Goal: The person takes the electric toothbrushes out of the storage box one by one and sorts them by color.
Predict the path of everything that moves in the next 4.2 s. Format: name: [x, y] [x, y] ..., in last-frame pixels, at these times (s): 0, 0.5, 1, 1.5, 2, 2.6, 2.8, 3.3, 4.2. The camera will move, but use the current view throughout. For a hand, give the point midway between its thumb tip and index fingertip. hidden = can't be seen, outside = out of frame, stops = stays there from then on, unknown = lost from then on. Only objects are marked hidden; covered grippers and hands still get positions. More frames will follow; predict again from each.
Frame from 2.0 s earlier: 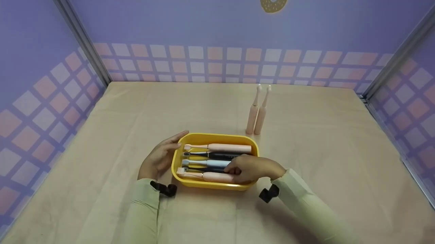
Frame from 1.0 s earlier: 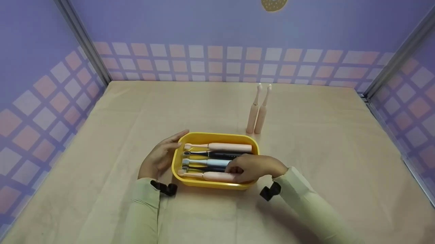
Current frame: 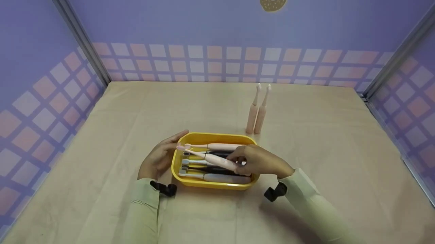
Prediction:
pink electric toothbrush: [213, 159] [218, 141] [226, 131] [241, 117] [255, 110] [270, 108] [272, 108] [273, 110] [271, 114]
right hand: [229, 163] [231, 151] [233, 142] [243, 130] [253, 122] [264, 117] [266, 117] [268, 118] [266, 121]

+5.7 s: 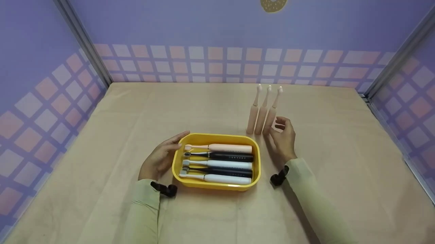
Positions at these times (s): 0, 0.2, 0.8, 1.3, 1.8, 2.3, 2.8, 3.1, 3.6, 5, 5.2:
right hand: [269, 120] [272, 120] [274, 115] [255, 119] [236, 126] [227, 134] [226, 140] [227, 145] stops

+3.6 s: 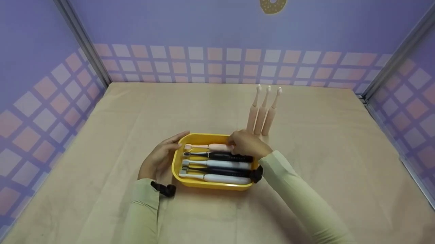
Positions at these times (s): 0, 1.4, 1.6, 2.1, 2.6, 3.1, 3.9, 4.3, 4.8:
pink electric toothbrush: [217, 147] [218, 148] [218, 147] [218, 146] [218, 143] [219, 139] [224, 126] [230, 119] [242, 113]
right hand: [230, 148] [230, 146] [230, 146] [228, 144] [230, 143] [229, 141] [233, 133] [238, 128] [245, 123]

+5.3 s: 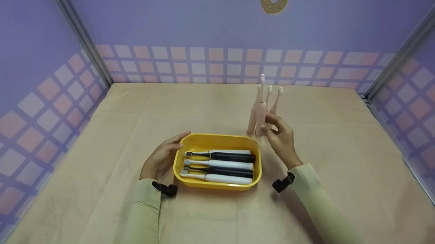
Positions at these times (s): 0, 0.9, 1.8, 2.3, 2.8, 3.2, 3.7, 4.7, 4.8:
pink electric toothbrush: [262, 109] [284, 108] [284, 111] [283, 112] stops
right hand: [260, 118] [278, 114] [280, 116] [277, 117] [278, 119] [277, 120] [277, 120] [284, 117] [283, 117]

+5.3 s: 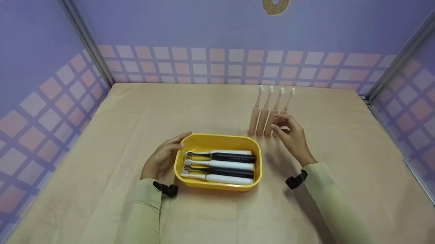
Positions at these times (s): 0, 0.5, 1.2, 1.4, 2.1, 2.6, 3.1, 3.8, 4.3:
right hand: [270, 119] [248, 129] [235, 146] [233, 148] [232, 152] [234, 153] stops

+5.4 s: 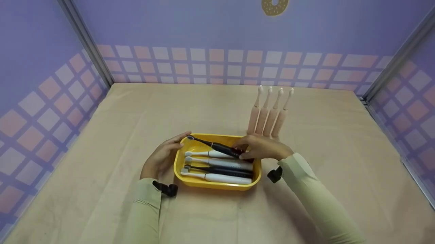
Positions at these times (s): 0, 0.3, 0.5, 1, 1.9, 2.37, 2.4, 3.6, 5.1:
black electric toothbrush: [220, 148] [221, 143] [222, 141] [229, 134] [247, 119] [261, 114] [261, 114] [260, 125] [263, 127]
right hand: [234, 151] [234, 147] [235, 145] [238, 141] [249, 129] [258, 125] [258, 125] [256, 135] [257, 136]

